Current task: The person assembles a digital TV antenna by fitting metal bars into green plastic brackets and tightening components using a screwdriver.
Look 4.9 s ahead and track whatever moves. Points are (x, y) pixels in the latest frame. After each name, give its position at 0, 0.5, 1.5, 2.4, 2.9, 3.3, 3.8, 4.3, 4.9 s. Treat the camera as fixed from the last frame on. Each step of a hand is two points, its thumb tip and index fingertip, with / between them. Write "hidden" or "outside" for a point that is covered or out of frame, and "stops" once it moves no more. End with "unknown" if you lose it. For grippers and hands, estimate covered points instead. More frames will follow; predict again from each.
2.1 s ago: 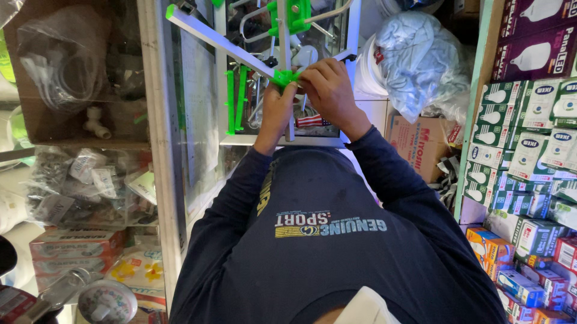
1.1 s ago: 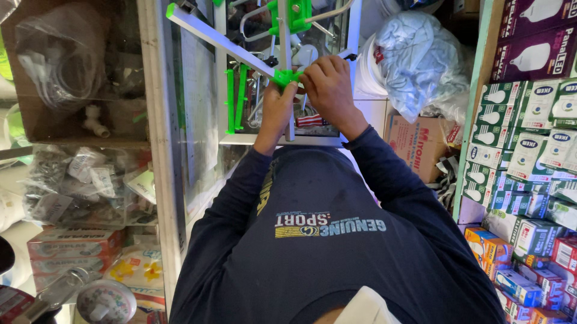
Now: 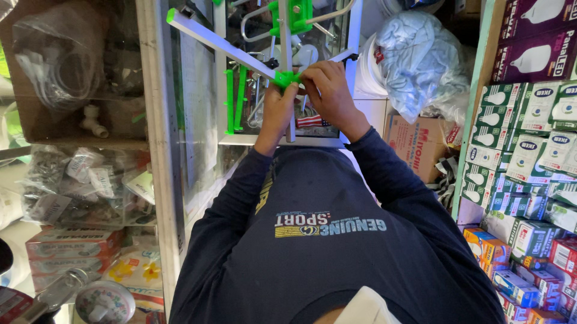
TV antenna frame with green brackets: (286, 58) (287, 58) (287, 58) (290, 57) (285, 60) (281, 60) (279, 61) (258, 60) (269, 58)
aluminium bar with black clips: (334, 60) (334, 61) (335, 61) (333, 62) (324, 66) (323, 66) (323, 64) (307, 60) (314, 54)
screwdriver with American flag handle: (309, 121) (309, 121) (309, 121) (309, 121) (309, 121) (309, 121) (309, 121) (298, 115) (305, 110)
left hand: (295, 83)/(294, 73) (295, 84)/(295, 71) (295, 84)/(295, 72) (298, 85)/(297, 72) (292, 84)/(294, 73) (291, 89)/(289, 81) (285, 92)/(283, 79) (261, 90)/(258, 76) (275, 80)/(272, 72)
right hand: (305, 82)/(304, 77) (304, 79)/(309, 76) (303, 79)/(309, 76) (310, 78)/(310, 75) (330, 59)/(336, 59) (309, 33)/(309, 27) (363, 33)/(363, 30) (311, 124)/(309, 107) (311, 124)/(319, 107)

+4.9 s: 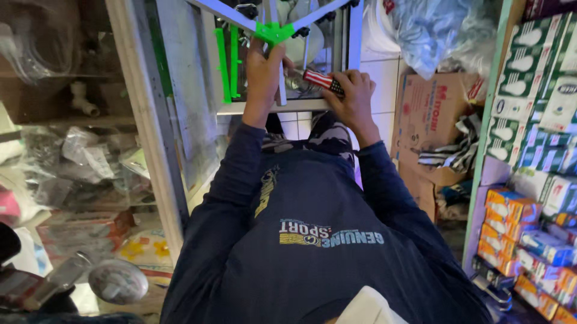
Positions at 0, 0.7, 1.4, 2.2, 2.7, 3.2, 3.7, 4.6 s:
TV antenna frame with green brackets: (272, 20) (265, 16) (244, 7) (247, 5) outside outside outside outside
aluminium bar with black clips: (325, 11) (343, 11) (379, 6) (320, 9) (305, 8) outside outside outside
left hand: (281, 46)/(277, 37) (268, 40)/(271, 27) (247, 26)/(256, 17) (252, 27)/(258, 16) (247, 15)/(256, 4) (245, 6)/outside outside outside
right hand: (323, 94)/(331, 74) (300, 42)/(298, 22) (347, 20)/(345, 0) (307, 25)/outside (298, 20)/outside (298, 10)/outside outside outside

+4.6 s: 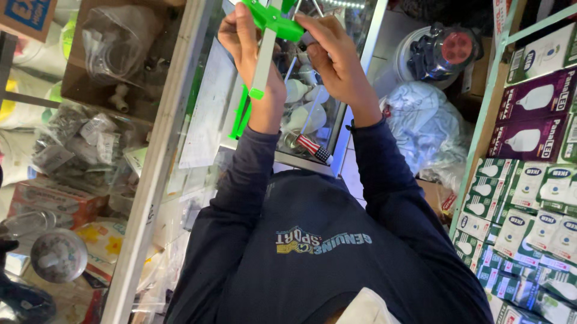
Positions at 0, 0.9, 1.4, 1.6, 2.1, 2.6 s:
TV antenna frame with green brackets: (273, 20) outside outside outside outside outside
aluminium bar with black clips: (316, 43) outside outside outside outside outside
left hand: (238, 15)/(244, 13) outside outside outside outside outside
right hand: (310, 47)/(301, 18) outside outside outside outside outside

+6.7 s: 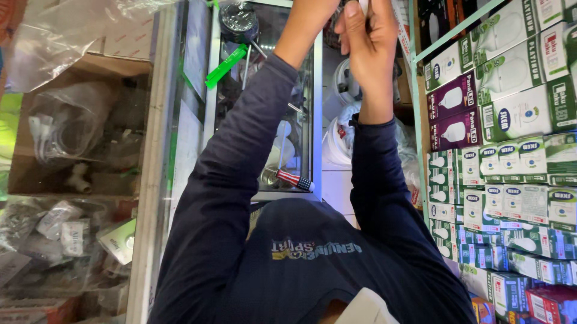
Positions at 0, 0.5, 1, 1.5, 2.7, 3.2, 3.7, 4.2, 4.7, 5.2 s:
TV antenna frame with green brackets: hidden hidden (383, 93) (391, 120) (336, 148) (321, 145) (310, 153) (304, 155) (294, 161) (296, 160)
aluminium bar with black clips: (362, 22) (362, 68) (366, 145) hidden (274, 154) (262, 150) (251, 154) (247, 147) (234, 155) (236, 155)
right hand: (353, 5)/outside (377, 54)/(389, 17) (422, 60)/(415, 55) (459, 104)/(461, 99) (387, 134)/(386, 125) (370, 132)/(368, 121) (319, 173)/(303, 174) (307, 168)/(296, 182) (294, 176)/(282, 172) (298, 174)/(284, 171)

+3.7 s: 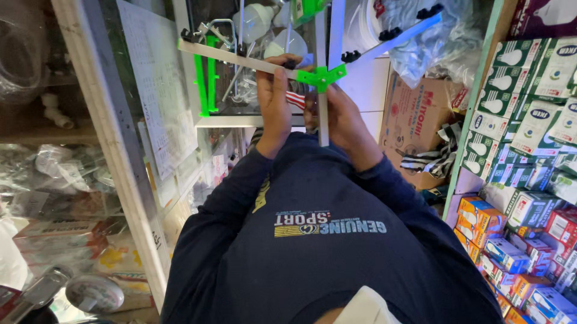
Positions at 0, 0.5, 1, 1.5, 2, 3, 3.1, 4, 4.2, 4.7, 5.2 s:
TV antenna frame with green brackets: (322, 54) (313, 57) (300, 64) (303, 63) (294, 64) (274, 56) (274, 55) (286, 55) (289, 53) (304, 54) (301, 51)
aluminium bar with black clips: (239, 60) (232, 49) (217, 61) (219, 61) (213, 58) (198, 55) (198, 55) (199, 50) (200, 47) (232, 42) (234, 45)
small metal screw: hidden hidden hidden hidden hidden hidden hidden (302, 5) (309, 31) (331, 110) (294, 77)
left hand: (279, 70)/(284, 60) (262, 69)/(282, 62) (246, 73)/(260, 71) (255, 71)/(266, 64) (275, 86)/(289, 80) (256, 80)/(269, 82) (255, 80)/(269, 82) (278, 79)/(286, 77) (283, 82)/(288, 80) (300, 85)/(301, 78) (299, 84)/(294, 80)
right hand: (332, 82)/(312, 83) (317, 76)/(302, 97) (299, 86)/(284, 80) (304, 84)/(287, 78) (296, 96)/(291, 105) outside unknown

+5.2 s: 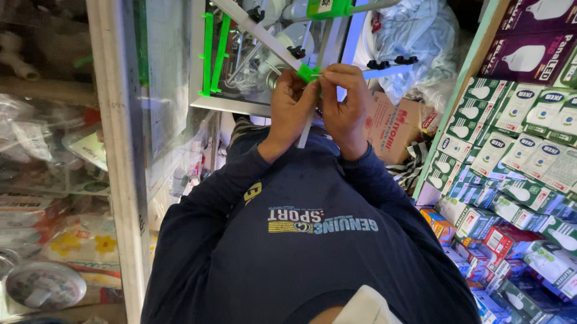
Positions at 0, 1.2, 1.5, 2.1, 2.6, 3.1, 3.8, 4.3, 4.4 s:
TV antenna frame with green brackets: (323, 50) (332, 56) (333, 58) (337, 57) (335, 57) (331, 59) stops
aluminium bar with black clips: (255, 30) (307, 29) (311, 30) (315, 32) (312, 33) (300, 32) stops
small metal screw: (319, 75) (326, 79) (333, 79) (333, 81) hidden hidden hidden hidden hidden
left hand: (315, 83)/(310, 78) (317, 95)/(314, 77) (319, 95)/(317, 77) (323, 96)/(320, 79) (322, 98)/(319, 82) stops
right hand: (323, 77)/(329, 75) (332, 79)/(334, 76) (338, 81)/(343, 77) (337, 80)/(344, 83) (334, 80)/(338, 86) (331, 88)/(336, 86) (331, 87)/(335, 83) (332, 88)/(336, 86) (332, 89)/(337, 88)

